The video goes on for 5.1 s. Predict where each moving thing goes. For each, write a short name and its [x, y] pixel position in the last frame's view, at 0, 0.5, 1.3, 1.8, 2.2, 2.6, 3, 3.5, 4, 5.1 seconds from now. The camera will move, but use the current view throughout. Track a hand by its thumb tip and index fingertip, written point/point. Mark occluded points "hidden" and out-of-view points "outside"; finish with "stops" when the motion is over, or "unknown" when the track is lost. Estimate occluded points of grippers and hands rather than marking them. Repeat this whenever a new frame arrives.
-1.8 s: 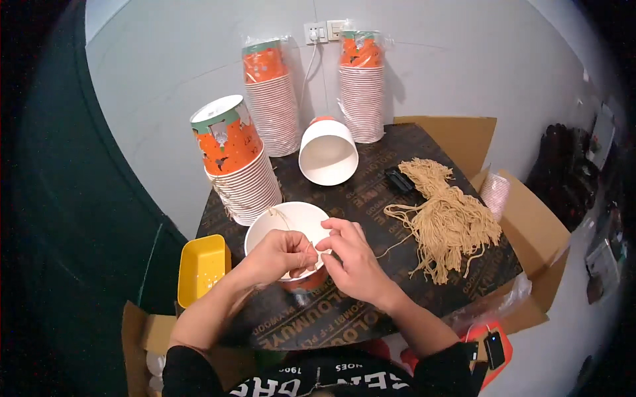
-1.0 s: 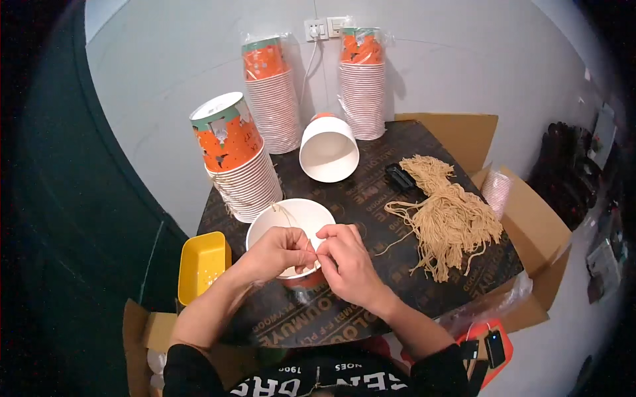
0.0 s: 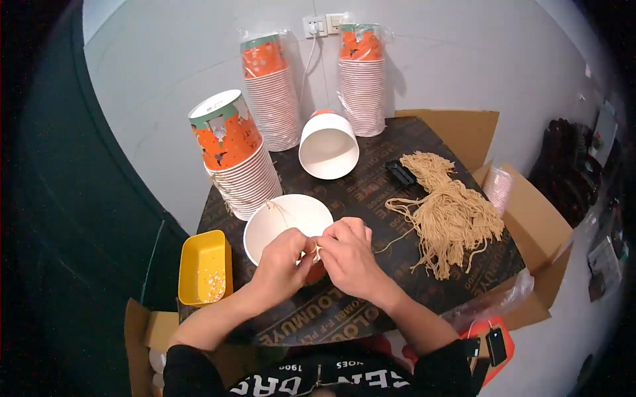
tan twine string: [281, 212] [281, 210] [277, 216] [283, 217] [282, 215] [298, 230] stops
left hand: [312, 254]/[307, 251] [311, 254]/[308, 252] [304, 245]/[300, 248] [303, 244]/[301, 245] [312, 253]/[310, 251] [306, 264]/[302, 264] [308, 275]/[307, 269] [309, 273]/[309, 268] stops
right hand: [322, 252]/[317, 246] [323, 253]/[325, 248] [322, 265]/[321, 259] [328, 260]/[329, 256] [319, 261]/[321, 255] [323, 262]/[325, 255] [325, 257]/[330, 252] [328, 254]/[335, 251] [326, 258]/[328, 252] [326, 256]/[329, 249]

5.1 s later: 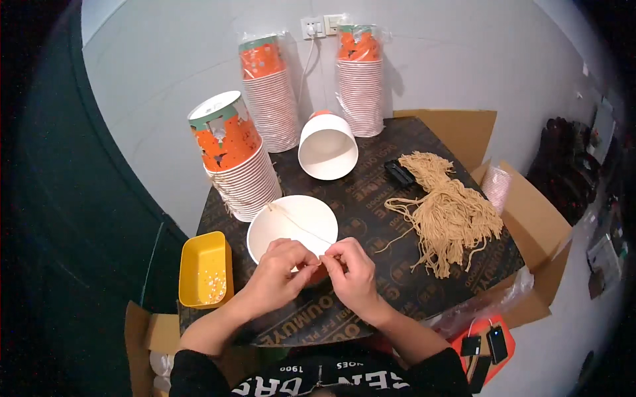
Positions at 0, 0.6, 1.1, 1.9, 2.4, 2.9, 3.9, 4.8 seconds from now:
orange printed paper bucket: [292, 232] [291, 233] [291, 232] [291, 231] [294, 235] [296, 235] [303, 234] [233, 228]
tan twine string: [302, 228] [301, 228] [302, 227] [302, 229] [317, 227] [323, 223] [309, 215] [258, 200]
left hand: [312, 270]/[311, 265] [312, 269]/[313, 265] [312, 265]/[310, 262] [317, 266]/[314, 261] [311, 266]/[306, 265] [301, 272]/[300, 269] [283, 269]/[285, 259] [189, 213]/[180, 221]
right hand: [326, 256]/[329, 249] [325, 254]/[327, 249] [323, 263]/[322, 256] [326, 258]/[322, 259] [342, 250]/[341, 249] [349, 245]/[349, 245] [338, 251]/[337, 237] [360, 239]/[358, 224]

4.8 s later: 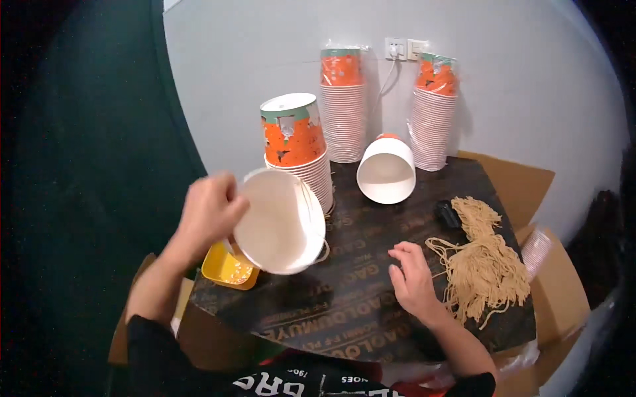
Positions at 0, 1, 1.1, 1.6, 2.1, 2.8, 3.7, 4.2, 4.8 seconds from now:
orange printed paper bucket: [276, 222] [255, 81] [265, 83] [276, 99] [277, 120] [290, 126] stops
orange printed paper bucket: [386, 177] [386, 177] [386, 177] [386, 177] [386, 177] [390, 177] [375, 189] [373, 228] [368, 247]
left hand: [239, 196]/[228, 200] [303, 88]/[298, 91] [314, 96]/[311, 96] [335, 105]/[332, 103] [319, 114]/[308, 94] [383, 156]/[386, 152] [358, 169]/[361, 164] [345, 202]/[336, 203] [333, 223]/[327, 223]
right hand: [393, 268]/[395, 253] [377, 295]/[375, 291] [377, 295]/[375, 290] [376, 296]/[376, 291] [377, 293]/[374, 290] [375, 298]/[373, 294] [374, 298]/[372, 295] [385, 284]/[387, 281] [404, 278]/[410, 255]

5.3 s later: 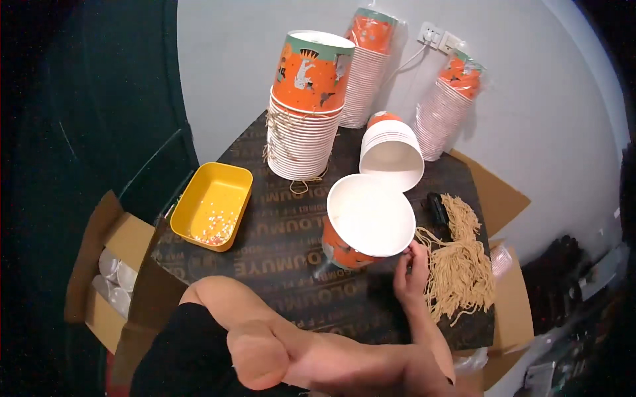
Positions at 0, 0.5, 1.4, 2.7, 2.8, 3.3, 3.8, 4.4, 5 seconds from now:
orange printed paper bucket: [368, 220] [368, 220] [368, 220] [368, 220] [368, 220] [368, 220] [370, 220] [358, 201] [351, 196]
tan twine string: hidden hidden hidden hidden hidden hidden [409, 267] [382, 263] [421, 257]
left hand: [182, 355]/outside [242, 353]/[371, 330] [355, 157]/[387, 256] [200, 307]/outside [215, 295]/outside [406, 293]/[397, 283] [327, 240]/[330, 232] [338, 222]/[347, 209] [352, 244]/[337, 266]
right hand: [405, 256]/[410, 238] [404, 256]/[405, 242] [403, 259]/[401, 248] [401, 260]/[399, 249] [400, 261]/[399, 249] [402, 255]/[404, 243] [428, 255]/[429, 253] [388, 265]/[392, 266] [361, 258]/[366, 255]

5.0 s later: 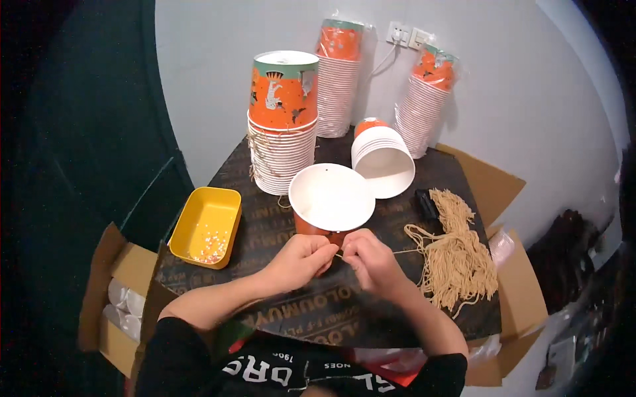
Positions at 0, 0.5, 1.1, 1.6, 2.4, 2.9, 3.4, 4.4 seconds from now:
orange printed paper bucket: [330, 203] [330, 203] [329, 205] [327, 207] [324, 211] [306, 211] [303, 213] [308, 215]
tan twine string: [402, 252] [397, 254] [344, 242] [344, 244] [401, 257] [401, 258] [343, 241] [350, 239]
left hand: [336, 247]/[324, 269] [316, 245]/[313, 247] [310, 235]/[308, 225] [311, 239]/[306, 230] [311, 248]/[310, 236] [328, 231]/[334, 220] [329, 228]/[322, 230] [343, 247]/[341, 247]
right hand: [346, 260]/[350, 256] [335, 252]/[337, 249] [347, 253]/[354, 250] [347, 253]/[354, 252] [345, 252]/[351, 249] [343, 246]/[349, 243] [346, 248]/[349, 246] [357, 242]/[357, 237]

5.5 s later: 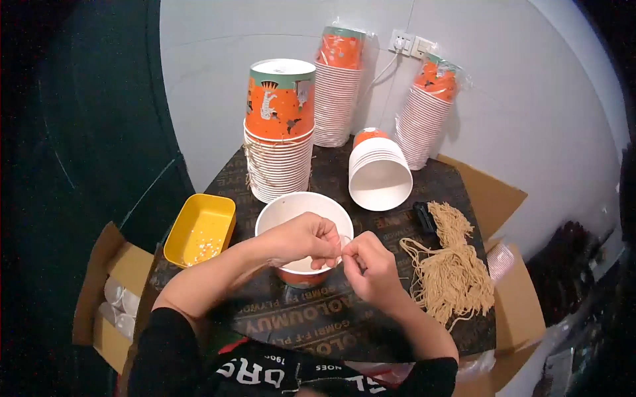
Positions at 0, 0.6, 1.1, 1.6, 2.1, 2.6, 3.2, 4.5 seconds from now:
orange printed paper bucket: [303, 233] [301, 232] [301, 227] [301, 224] [301, 224] [298, 221] [305, 225] [306, 226]
tan twine string: [341, 255] [341, 247] [341, 240] [340, 243] [341, 237] [331, 246] [336, 253] [337, 247]
left hand: [338, 257]/[334, 258] [333, 262]/[332, 256] [332, 250]/[331, 242] [333, 252]/[331, 244] [332, 244]/[328, 239] [322, 232]/[318, 229] [323, 259]/[322, 255] [335, 241]/[332, 238]
right hand: [348, 256]/[349, 255] [347, 250]/[346, 244] [347, 247]/[343, 239] [346, 245]/[337, 248] [342, 252]/[343, 247] [341, 261]/[340, 255] [341, 246]/[342, 247] [341, 247]/[337, 247]

